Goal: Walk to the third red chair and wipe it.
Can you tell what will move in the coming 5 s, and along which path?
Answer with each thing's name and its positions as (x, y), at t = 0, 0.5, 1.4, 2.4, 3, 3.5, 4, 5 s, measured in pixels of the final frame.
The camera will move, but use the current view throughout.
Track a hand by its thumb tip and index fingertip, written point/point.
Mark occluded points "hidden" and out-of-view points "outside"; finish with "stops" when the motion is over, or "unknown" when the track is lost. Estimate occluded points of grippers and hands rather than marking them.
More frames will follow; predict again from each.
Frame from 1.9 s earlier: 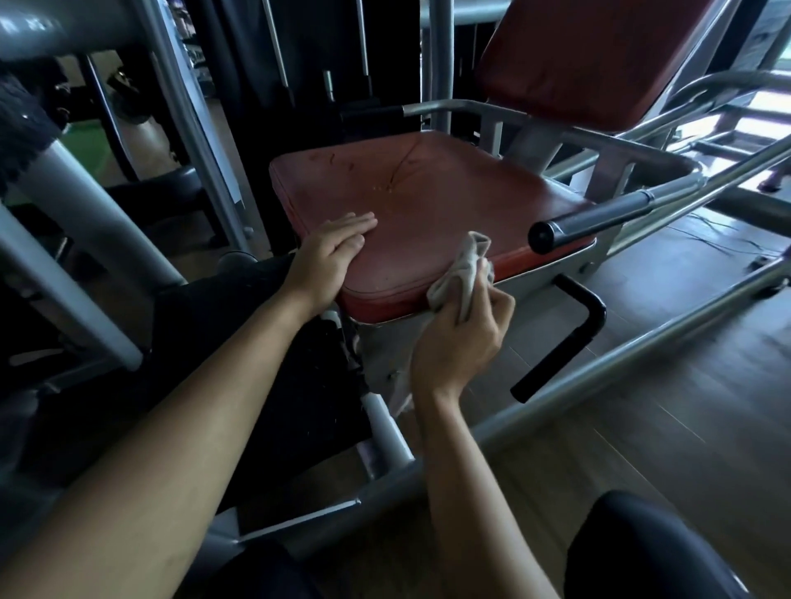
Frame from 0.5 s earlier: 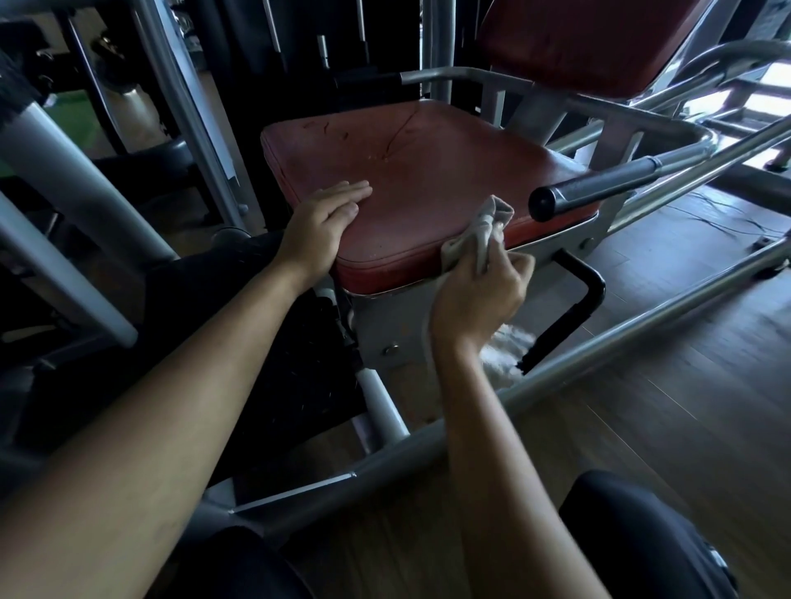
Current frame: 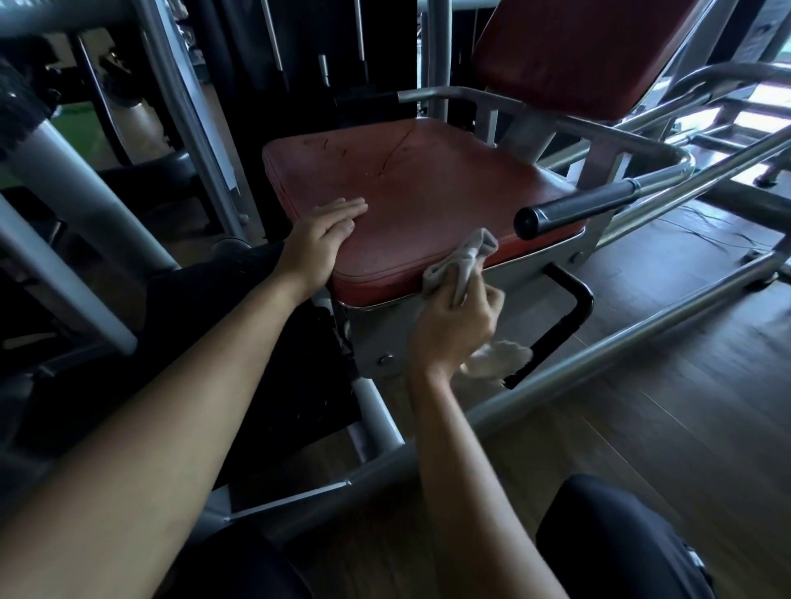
light grey cleaning cloth: (457, 272) (442, 283) (458, 266) (426, 261) (415, 227) (429, 220) (557, 165) (562, 183)
left hand: (347, 222)/(366, 208) (347, 221)/(366, 207) (347, 224)/(366, 208) (344, 223)/(361, 204) (350, 216)/(339, 201) (358, 223)/(341, 199) (463, 184)/(434, 183) (449, 188)/(428, 178)
right hand: (457, 268)/(464, 257) (452, 270)/(452, 269) (468, 258)/(461, 264) (424, 265)/(438, 231) (408, 202)/(416, 184) (436, 191)/(424, 174) (547, 127)/(534, 134) (556, 170)/(551, 179)

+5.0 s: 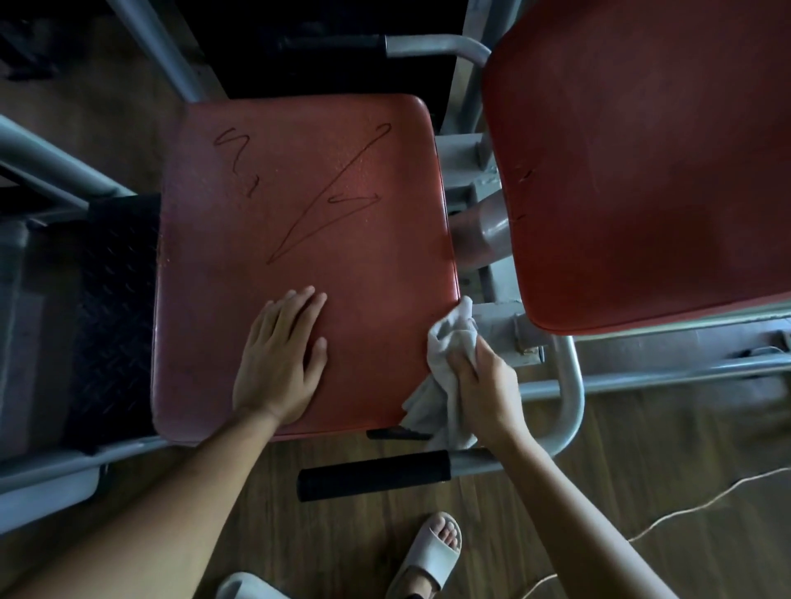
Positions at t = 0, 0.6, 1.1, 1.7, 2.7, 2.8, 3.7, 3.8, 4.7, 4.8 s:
light grey cleaning cloth: (447, 368) (443, 349) (450, 352) (444, 296) (445, 283) (445, 297) (388, 266) (346, 247) (330, 252) (339, 218)
left hand: (317, 336)/(314, 296) (317, 336)/(314, 297) (324, 323)/(321, 293) (356, 295)/(350, 258) (356, 295)/(351, 257) (355, 295)/(349, 257) (288, 305)/(287, 278) (243, 314)/(233, 287) (227, 319)/(201, 286) (226, 319)/(200, 285)
right hand: (454, 348)/(447, 350) (442, 313)/(458, 289) (454, 311)/(461, 279) (435, 271)/(447, 255) (438, 255)/(446, 242) (438, 271)/(448, 250) (368, 247)/(373, 212) (322, 238)/(325, 199) (297, 274)/(274, 248) (305, 235)/(289, 209)

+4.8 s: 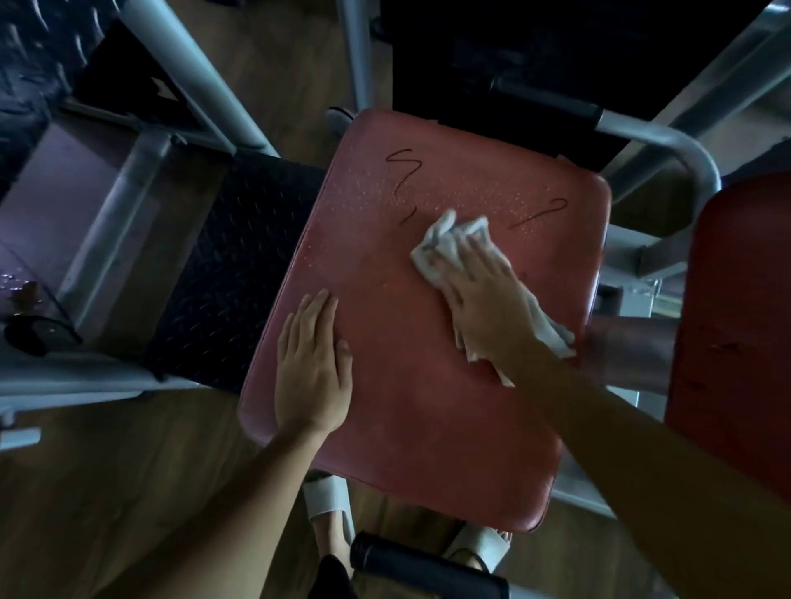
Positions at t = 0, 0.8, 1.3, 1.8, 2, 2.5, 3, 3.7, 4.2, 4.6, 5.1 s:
light grey cleaning cloth: (480, 282) (491, 334) (394, 306) (405, 280) (467, 310) (546, 214) (563, 217) (528, 278) (561, 360) (571, 329) (576, 339)
left hand: (336, 340)/(325, 297) (364, 345)/(328, 293) (293, 314)/(281, 283) (308, 317)/(295, 283) (340, 308)/(322, 273) (406, 288)/(378, 253) (406, 288)/(378, 252) (406, 288)/(378, 252) (406, 290)/(385, 251) (475, 295)/(475, 259) (475, 296)/(477, 257)
right hand: (439, 285)/(432, 251) (466, 330)/(449, 299) (345, 313)/(321, 287) (369, 277)/(356, 249) (433, 314)/(419, 281) (510, 204)/(513, 173) (539, 200)/(539, 169) (493, 268)/(489, 233) (543, 346)/(573, 314) (580, 305)/(613, 273) (591, 315)/(616, 291)

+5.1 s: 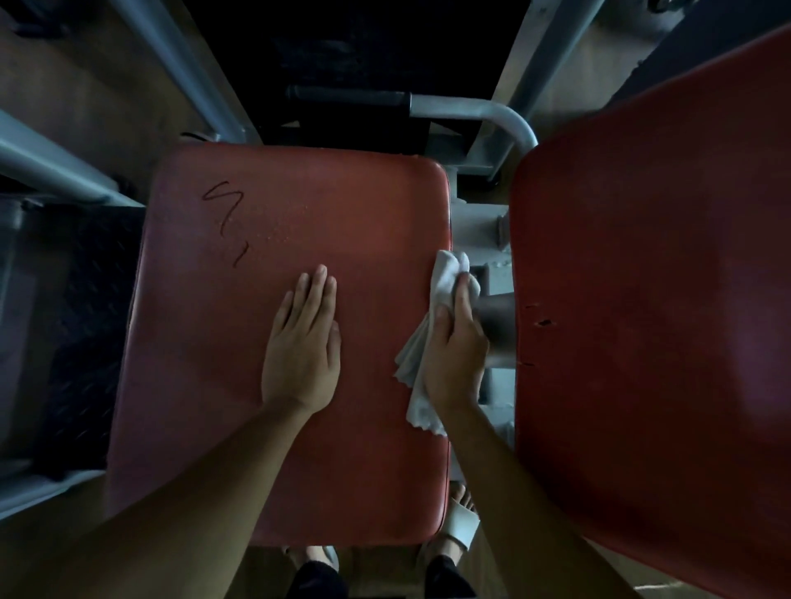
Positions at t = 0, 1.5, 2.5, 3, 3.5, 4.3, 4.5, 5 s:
light grey cleaning cloth: (439, 336) (426, 232) (428, 243) (425, 227) (427, 253) (391, 185) (381, 173) (375, 173)
left hand: (329, 321)/(324, 278) (353, 256)/(350, 216) (357, 258)/(348, 216) (363, 260)/(351, 217) (361, 262)/(349, 215) (266, 271)/(163, 250) (276, 272)/(167, 248) (272, 270)/(166, 248)
right hand: (445, 309)/(466, 277) (441, 189)/(448, 170) (439, 201)/(452, 185) (438, 191)/(450, 176) (429, 219)/(462, 194) (363, 163)/(367, 135) (328, 156)/(339, 125) (324, 151)/(335, 135)

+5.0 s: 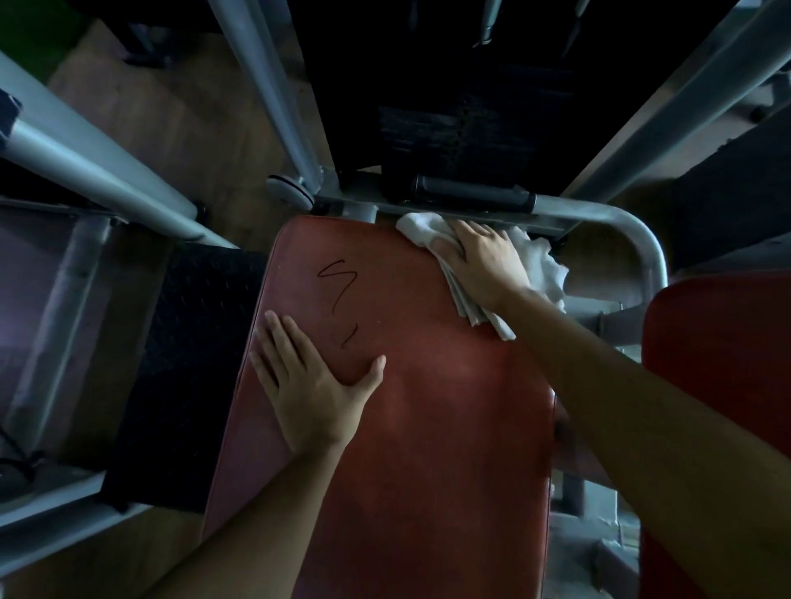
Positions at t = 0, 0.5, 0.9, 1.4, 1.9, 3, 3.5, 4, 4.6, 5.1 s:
light grey cleaning cloth: (487, 264) (479, 263) (492, 267) (476, 267) (459, 323) (376, 336) (341, 305) (332, 300) (365, 372) (437, 314)
left hand: (380, 356)/(281, 323) (376, 355)/(280, 323) (375, 354)/(282, 321) (372, 355)/(283, 324) (341, 352)/(285, 320) (260, 369)/(250, 328) (258, 369)/(249, 329) (255, 368)/(248, 328) (257, 369)/(249, 329) (261, 369)/(255, 325)
right hand: (441, 241)/(449, 220) (436, 241)/(436, 213) (456, 237)/(460, 213) (440, 240)/(443, 215) (425, 339)/(431, 291) (340, 350)/(320, 323) (295, 323)/(283, 292) (296, 319)/(281, 288) (329, 382)/(324, 343) (403, 299)/(409, 261)

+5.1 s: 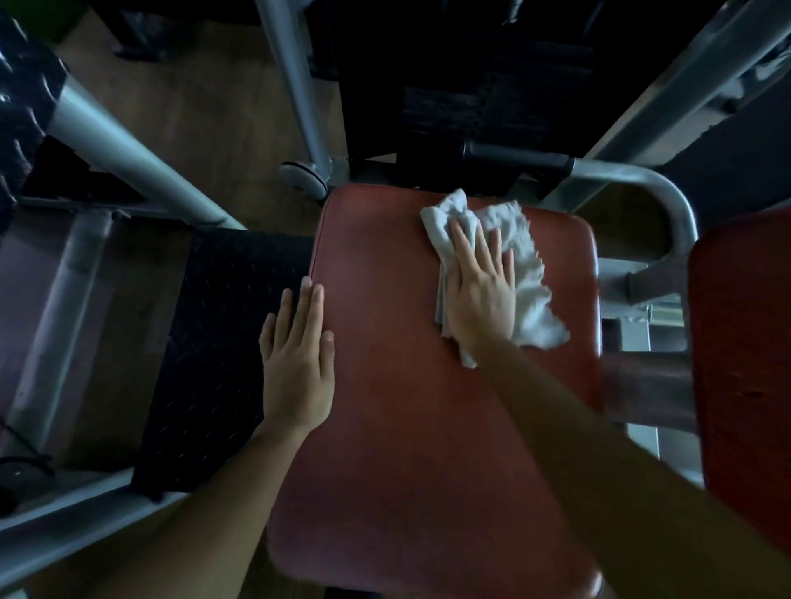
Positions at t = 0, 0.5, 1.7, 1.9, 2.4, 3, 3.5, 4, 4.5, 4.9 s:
light grey cleaning cloth: (489, 272) (489, 253) (442, 237) (369, 223) (393, 207) (406, 211) (405, 214) (412, 217) (373, 252) (352, 374)
left hand: (323, 331)/(313, 289) (368, 258)/(357, 221) (424, 240)/(430, 207) (366, 218)/(390, 207) (449, 190)/(457, 179) (460, 195)/(465, 192) (457, 198)/(458, 193) (469, 189)/(461, 203) (403, 269)/(393, 220) (388, 394)/(368, 331)
right hand: (457, 258)/(459, 223) (454, 231)/(447, 201) (539, 244)/(540, 225) (502, 253)/(519, 223) (505, 256)/(520, 220) (503, 256)/(519, 221) (504, 258)/(521, 220) (504, 258)/(519, 221) (499, 263)/(515, 221) (456, 395)/(470, 347)

